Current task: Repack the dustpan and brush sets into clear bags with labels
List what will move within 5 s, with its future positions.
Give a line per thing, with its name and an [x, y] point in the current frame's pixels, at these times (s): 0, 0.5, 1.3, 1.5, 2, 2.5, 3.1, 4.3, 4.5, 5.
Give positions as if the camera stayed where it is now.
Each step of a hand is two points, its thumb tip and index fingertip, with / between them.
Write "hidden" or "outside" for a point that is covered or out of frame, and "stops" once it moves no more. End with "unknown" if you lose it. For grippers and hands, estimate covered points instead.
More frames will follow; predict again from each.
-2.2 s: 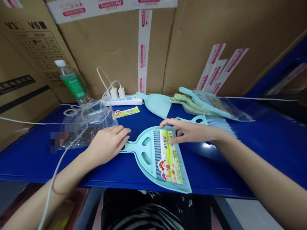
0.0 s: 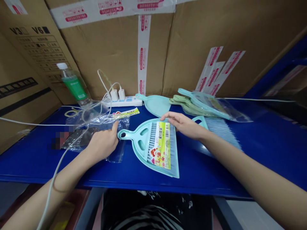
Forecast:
light blue dustpan and brush set with label: [154, 144] [156, 145] [153, 144] [149, 147] [154, 139] [155, 141] [154, 144] [143, 146] [140, 144] [135, 142]
clear plastic bag: [102, 135] [114, 140] [120, 141] [124, 138] [120, 143] [119, 145] [130, 145] [133, 150] [134, 149] [140, 149]
left hand: [113, 135]/[115, 122] [120, 133]/[124, 119] [127, 134]/[132, 123] [128, 132]/[132, 123] [102, 125]/[103, 123] [99, 125]/[99, 122] [113, 129]/[118, 119] [110, 131]/[114, 126] [105, 132]/[112, 126] [100, 129]/[107, 124]
right hand: [165, 119]/[161, 122] [165, 120]/[163, 122] [165, 118]/[160, 121] [162, 121]/[157, 124] [167, 117]/[161, 118] [165, 119]/[161, 119] [164, 121]/[161, 121] [159, 124]/[151, 120] [159, 128]/[152, 119] [164, 132]/[156, 119]

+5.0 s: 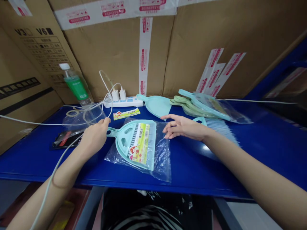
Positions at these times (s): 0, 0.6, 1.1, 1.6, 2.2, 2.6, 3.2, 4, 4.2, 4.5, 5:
light blue dustpan and brush set with label: [136, 142] [135, 145] [137, 143] [144, 140] [150, 137] stops
clear plastic bag: [141, 149] [143, 152] [146, 151] [151, 151] [153, 145] [154, 146] [154, 144] [153, 139] stops
left hand: [101, 128]/[108, 124] [129, 140]/[130, 140] [133, 165]/[140, 171] [131, 156]/[135, 165] [126, 139]/[131, 147] [130, 147]/[135, 154] [129, 157]/[133, 161] [132, 142]/[130, 148] [133, 142]/[130, 148] [131, 142]/[130, 147] [127, 141]/[133, 145]
right hand: [165, 132]/[157, 119] [163, 125]/[160, 126] [163, 129]/[158, 131] [168, 130]/[166, 130] [176, 158]/[163, 120] [174, 158]/[162, 122] [171, 155]/[162, 121] [164, 141]/[155, 133] [165, 146]/[155, 129] [174, 145]/[155, 129] [176, 146]/[157, 130]

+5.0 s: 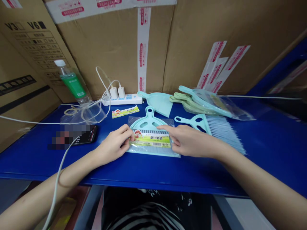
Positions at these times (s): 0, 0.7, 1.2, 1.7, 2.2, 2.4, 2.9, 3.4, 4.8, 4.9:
left hand: [126, 139]/[131, 144] [126, 142]/[144, 143] [124, 141]/[137, 144] [119, 136]/[127, 144] [119, 137]/[125, 143] [119, 138]/[125, 142] [130, 138]/[130, 139] [128, 145]/[141, 143] [126, 140]/[124, 144] [125, 141]/[123, 145]
right hand: [175, 144]/[156, 128] [155, 148]/[144, 147] [168, 142]/[154, 148] [181, 140]/[167, 149] [176, 137]/[175, 148] [168, 136]/[166, 146] [158, 146]/[148, 147] [160, 143]/[147, 147] [173, 145]/[175, 144] [175, 144]/[174, 143]

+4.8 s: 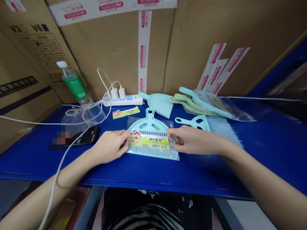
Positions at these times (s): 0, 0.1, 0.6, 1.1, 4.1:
left hand: [127, 140]/[125, 145] [126, 142]/[124, 146] [124, 142]/[124, 145] [122, 142]/[122, 144] [130, 147]/[133, 149]
right hand: [174, 146]/[175, 145] [176, 145]/[175, 144] [169, 138]/[169, 137] [160, 125]/[156, 120] unknown

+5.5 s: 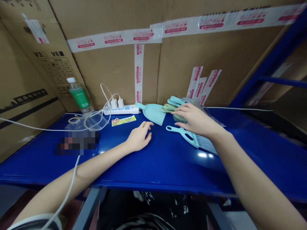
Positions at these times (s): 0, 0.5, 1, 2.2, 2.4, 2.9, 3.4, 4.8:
light blue dustpan: [154, 113] [154, 114] [154, 130] [165, 139] [164, 141] [162, 143] [160, 144] [158, 145]
light blue hand brush: [196, 139] [194, 137] [193, 138] [162, 140] [163, 142] [159, 143] [158, 144] [155, 146]
left hand: [147, 133]/[152, 126] [145, 125]/[151, 123] [148, 148]/[155, 144] [135, 139]/[139, 134] [135, 139]/[138, 134] [133, 137]/[138, 140] [137, 137]/[141, 140] [137, 141]/[141, 141]
right hand: [173, 123]/[167, 117] [174, 133]/[168, 129] [171, 129]/[164, 127] [147, 140]/[139, 136] [153, 142]/[145, 133] [147, 145]/[139, 134] unknown

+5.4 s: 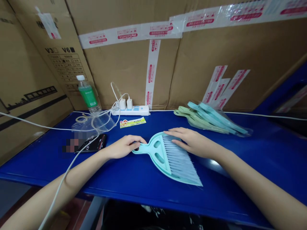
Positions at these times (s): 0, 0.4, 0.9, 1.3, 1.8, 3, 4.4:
yellow paper label: [133, 122] [133, 122] [134, 122] [134, 123] [133, 124] [177, 151] [175, 158]
left hand: [142, 144]/[147, 148] [128, 132]/[132, 135] [118, 133]/[126, 128] [121, 132]/[127, 127] [119, 130]/[124, 130] [145, 146]/[147, 145] [143, 144]/[141, 145]
right hand: [171, 140]/[161, 134] [172, 140]/[161, 137] [173, 140]/[160, 137] [173, 140]/[160, 137] [173, 140]/[162, 136] [174, 152]/[172, 148] [172, 163]/[162, 142]

